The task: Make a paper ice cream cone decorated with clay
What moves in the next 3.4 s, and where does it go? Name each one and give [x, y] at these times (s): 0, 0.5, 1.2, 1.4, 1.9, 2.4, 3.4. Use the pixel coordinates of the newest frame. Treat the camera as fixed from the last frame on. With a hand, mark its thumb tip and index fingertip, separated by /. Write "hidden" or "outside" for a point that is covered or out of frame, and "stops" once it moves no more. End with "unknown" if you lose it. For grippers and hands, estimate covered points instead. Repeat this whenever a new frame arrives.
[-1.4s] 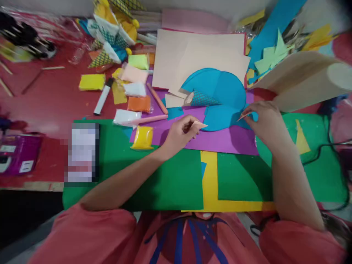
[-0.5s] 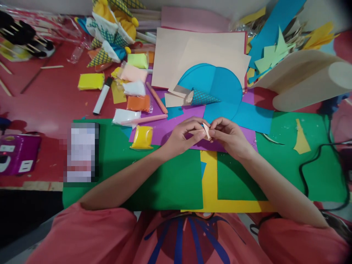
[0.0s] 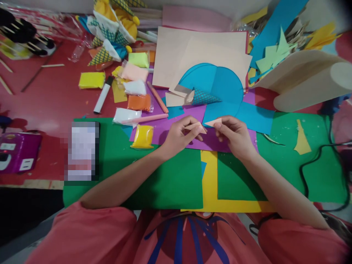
peach paper triangle: [200, 129] [200, 122] [203, 131] [203, 133] [207, 135] stops
peach paper triangle: [213, 123] [213, 122] [207, 131] [209, 133] [211, 132] stops
left hand: [204, 125]/[200, 131] [203, 124]/[200, 120] [210, 134]/[204, 133] [211, 135]/[206, 133] [210, 135]/[212, 130] stops
right hand: [213, 123]/[211, 125] [213, 126]/[213, 117] [206, 134]/[206, 134] [205, 135]/[208, 135] [210, 132]/[212, 133] [211, 130]/[210, 130] [213, 126]/[210, 129]

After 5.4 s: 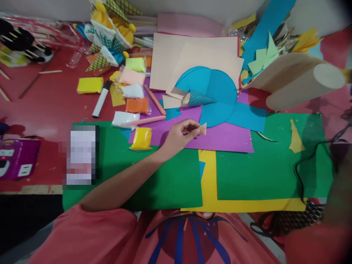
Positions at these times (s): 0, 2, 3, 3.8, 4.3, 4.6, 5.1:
peach paper triangle: [202, 129] hidden hidden [194, 134] [194, 134] [197, 136] [192, 122]
peach paper triangle: [205, 127] hidden hidden [187, 121] [192, 121] [196, 121] [196, 121]
blue hot glue gun: hidden [311, 118] [251, 119] [269, 117] [279, 116] [254, 108] [242, 117]
pointed yellow paper scrap: hidden [213, 123] [217, 111] [209, 116] stops
long curved yellow paper strip: hidden [270, 125] hidden hidden [260, 136] [280, 127] [280, 127]
left hand: [205, 130]/[201, 129] [209, 140]/[213, 138] [209, 125]/[198, 131] [184, 120]/[187, 119] unknown

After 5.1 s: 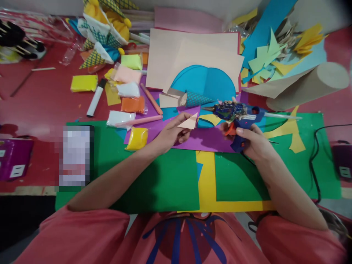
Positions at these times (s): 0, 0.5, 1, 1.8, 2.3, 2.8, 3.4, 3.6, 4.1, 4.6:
peach paper triangle: [189, 122] [191, 124] [193, 128] [194, 129] [194, 128] [194, 129] [195, 130] [195, 130] [194, 129] [192, 126]
blue hot glue gun: [241, 117] [234, 124] [236, 123] [236, 123] [238, 123] [236, 124] [236, 124] [237, 123] [235, 125] [234, 127]
left hand: [192, 124]/[189, 123] [195, 124]/[189, 130] [195, 126]/[189, 133] [196, 127]/[189, 133] [196, 126]/[187, 134] [197, 128]/[188, 135] [197, 127]/[188, 135] stops
right hand: [231, 128]/[229, 126] [223, 133]/[224, 137] [223, 133]/[223, 138] [224, 133]/[226, 138] [224, 134]/[231, 139] [222, 135]/[231, 141] [221, 134]/[231, 142] [222, 134]/[232, 142] [220, 136]/[231, 143] [222, 138]/[230, 146]

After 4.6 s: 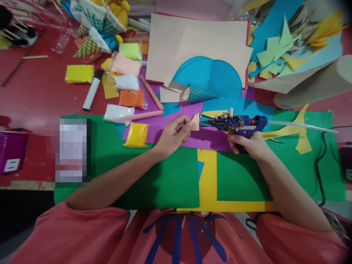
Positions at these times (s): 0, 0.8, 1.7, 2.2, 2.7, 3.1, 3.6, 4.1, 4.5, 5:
peach paper triangle: [195, 123] [192, 119] [192, 118] [192, 120] [199, 133] [196, 128] [192, 122] [186, 112] [178, 109] [175, 111]
peach paper triangle: [195, 118] [195, 118] [195, 118] [195, 118] [195, 118] [195, 118] [195, 118] [195, 118] [193, 124] [196, 127]
blue hot glue gun: [241, 125] [238, 128] [283, 130] stops
blue crosshatched paper cone: [197, 93] [197, 93] [197, 93] [196, 94] [215, 122] [215, 127] [217, 128] [222, 77] stops
left hand: [197, 121]/[188, 130] [194, 118]/[185, 127] [194, 119]/[182, 120] [192, 120]/[185, 121] [200, 131]/[190, 132] [198, 126]/[188, 128] [191, 119]/[183, 124] [186, 109]/[177, 115] [179, 105]/[172, 115] [176, 102]/[173, 116]
right hand: [225, 137]/[234, 145] [221, 139]/[231, 145] [298, 105]/[299, 114] [195, 101]/[191, 89] [222, 116]/[204, 114] [223, 120]/[207, 121] [219, 128]/[204, 130] [224, 87]/[222, 63] [197, 127]/[191, 122] [195, 131]/[199, 133]

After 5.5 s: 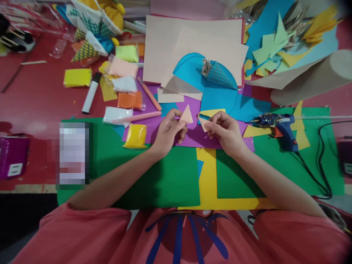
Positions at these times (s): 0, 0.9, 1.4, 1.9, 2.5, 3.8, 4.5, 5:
peach paper triangle: [186, 116] [198, 126] stops
left hand: [188, 118]/[180, 121] [195, 126]/[190, 128] [194, 126]/[191, 128] [195, 126]/[190, 127] [198, 125]/[190, 127] stops
right hand: [205, 122]/[213, 124] [205, 128]/[206, 122] stops

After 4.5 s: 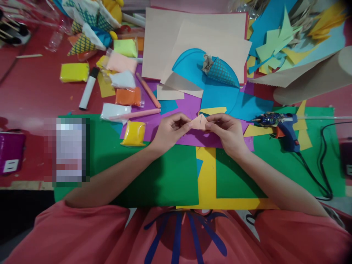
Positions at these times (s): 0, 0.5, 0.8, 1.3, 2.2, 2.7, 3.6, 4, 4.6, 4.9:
left hand: [198, 124]/[190, 127] [199, 124]/[190, 127] [198, 123]/[190, 127] [200, 126]/[190, 130] [199, 128]/[190, 132] [194, 125]/[197, 117] [196, 126]/[199, 119] [196, 126]/[199, 119] [196, 125]/[199, 117] [189, 119]/[194, 114]
right hand: [204, 124]/[207, 121] [204, 124]/[207, 121] [203, 124]/[206, 121] [201, 125]/[204, 126] [200, 127]/[204, 130] [203, 125]/[200, 120] [203, 124]/[198, 120] [203, 124]/[198, 120] [203, 123]/[199, 119] [205, 122]/[201, 116]

